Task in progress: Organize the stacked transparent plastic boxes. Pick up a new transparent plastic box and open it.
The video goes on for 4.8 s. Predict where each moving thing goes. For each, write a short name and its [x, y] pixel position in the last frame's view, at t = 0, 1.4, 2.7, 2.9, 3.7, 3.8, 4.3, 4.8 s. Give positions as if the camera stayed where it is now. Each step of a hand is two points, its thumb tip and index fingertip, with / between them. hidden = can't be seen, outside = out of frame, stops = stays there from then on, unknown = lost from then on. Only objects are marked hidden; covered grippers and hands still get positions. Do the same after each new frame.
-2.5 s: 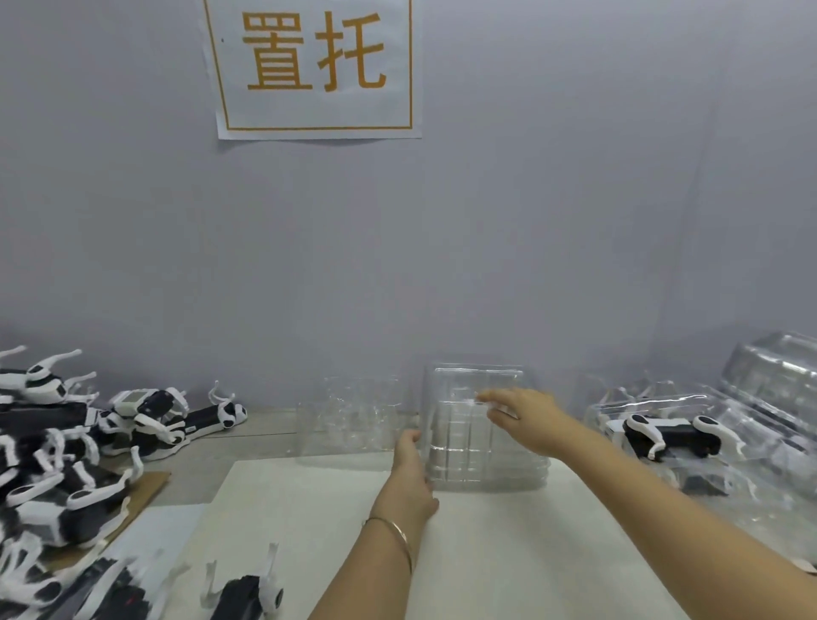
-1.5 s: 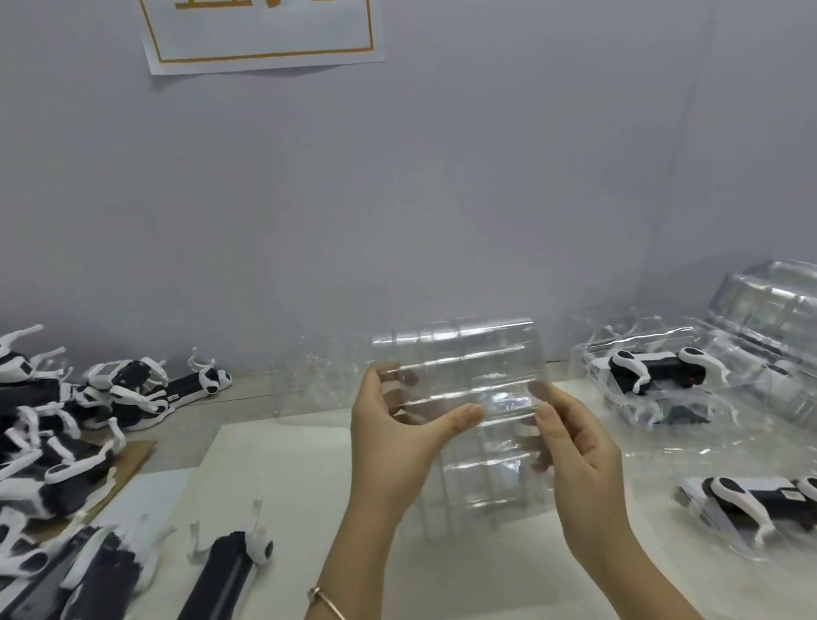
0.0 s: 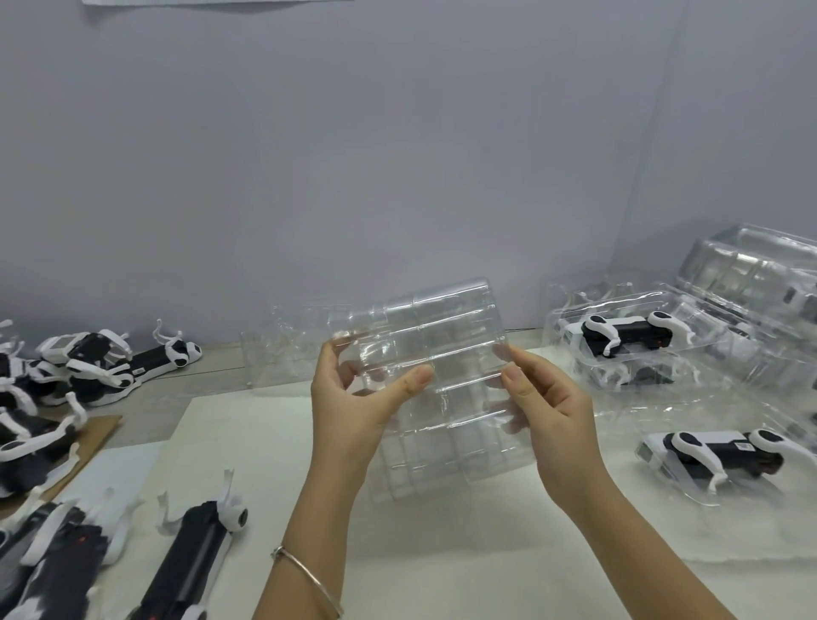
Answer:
stack of clear plastic trays: [434, 390] [368, 376] [463, 326] [473, 345] [444, 334] stops
clear plastic tray: hidden [589, 311] [502, 524] stops
left hand: [436, 370]/[367, 323] [361, 356]/[286, 348] [455, 336]/[438, 372] [439, 371]/[409, 422] unknown
right hand: [509, 370]/[496, 345] [639, 317]/[622, 283] [491, 361]/[535, 274] [495, 375]/[541, 288] unknown

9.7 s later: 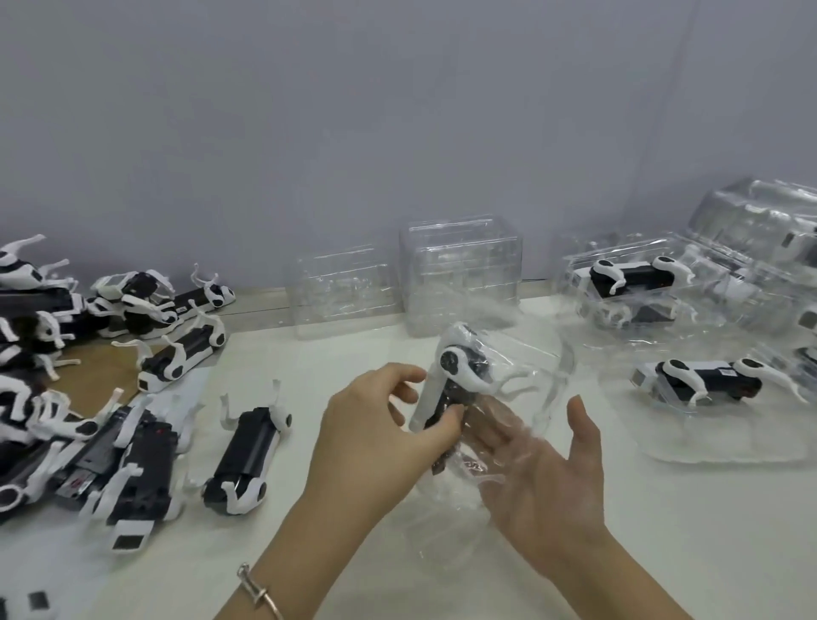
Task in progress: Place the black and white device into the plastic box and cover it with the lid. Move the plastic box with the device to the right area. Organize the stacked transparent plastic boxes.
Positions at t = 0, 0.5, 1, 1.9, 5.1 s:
clear plastic tray: [485, 422] [454, 434] [427, 445] [481, 410] hidden
black and white robot dog: [449, 390] [441, 402] [434, 413] [482, 389] hidden

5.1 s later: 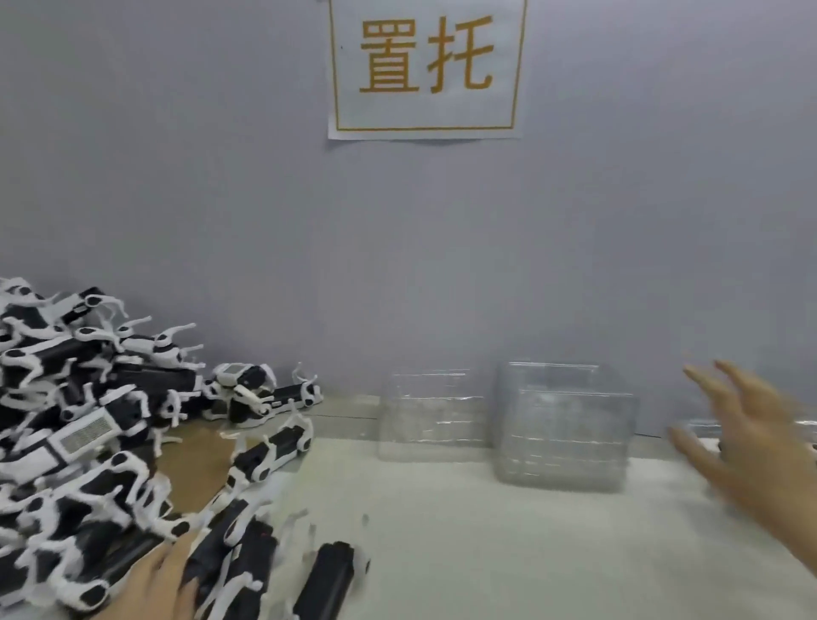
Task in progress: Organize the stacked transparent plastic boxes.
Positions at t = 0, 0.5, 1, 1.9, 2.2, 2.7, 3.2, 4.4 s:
stack of clear plastic trays: [563, 426] [563, 426] [574, 433] [581, 452] [580, 482] [583, 440] [557, 442] [528, 438]

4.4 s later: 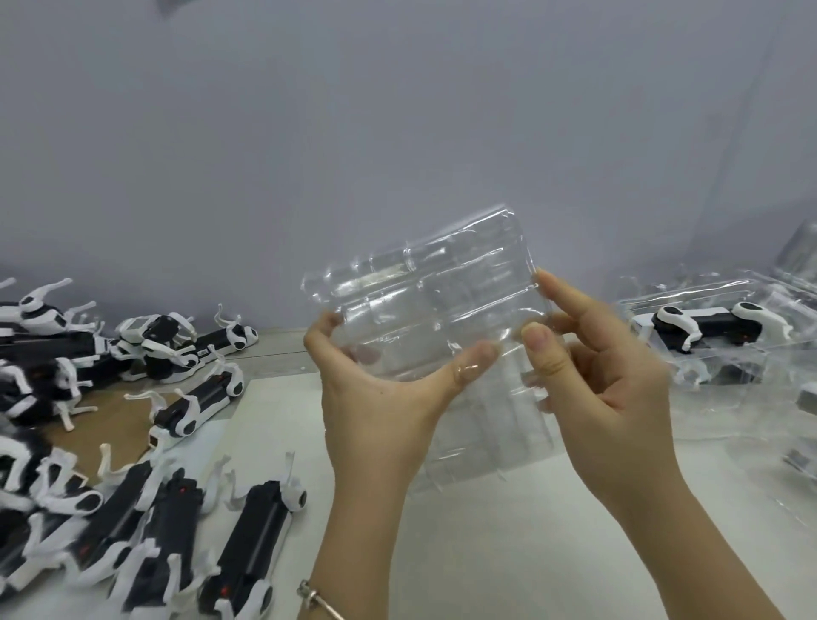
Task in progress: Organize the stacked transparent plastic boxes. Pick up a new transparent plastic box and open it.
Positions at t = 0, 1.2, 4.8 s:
stack of clear plastic trays: [434, 345] [507, 388] [517, 327]
clear plastic tray: hidden [723, 285] [479, 499]
left hand: [507, 356]/[357, 293] [487, 382]/[439, 407] unknown
right hand: [532, 333]/[539, 262] outside unknown

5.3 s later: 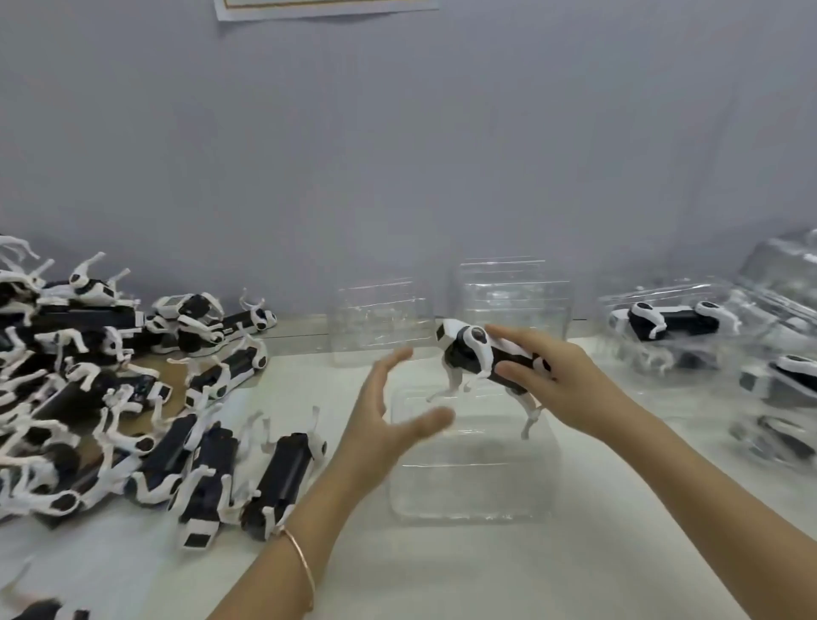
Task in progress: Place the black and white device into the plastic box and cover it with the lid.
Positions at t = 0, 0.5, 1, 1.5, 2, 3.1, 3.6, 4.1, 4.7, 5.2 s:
clear plastic tray: [472, 454] [477, 459] [464, 452] [462, 446] [455, 451] [511, 377] [539, 423] [532, 390] [474, 395] [484, 396]
black and white robot dog: [492, 358] [464, 400] [453, 413] [458, 418] [456, 424] [510, 361] [497, 379] [505, 369] [475, 373] [489, 374]
left hand: [459, 419]/[418, 344] [463, 461]/[398, 380] [448, 455]/[390, 379] [450, 451]/[392, 375] [430, 393]/[419, 400] [388, 331]/[396, 294] [516, 402]/[505, 348] [451, 371]/[456, 319] [456, 357]/[414, 309] [464, 359]/[423, 312]
right hand: [496, 365]/[480, 328] [460, 393]/[437, 375] [450, 411]/[428, 388] [477, 365]/[470, 339] [488, 399]/[502, 376] [520, 377]/[464, 385] unknown

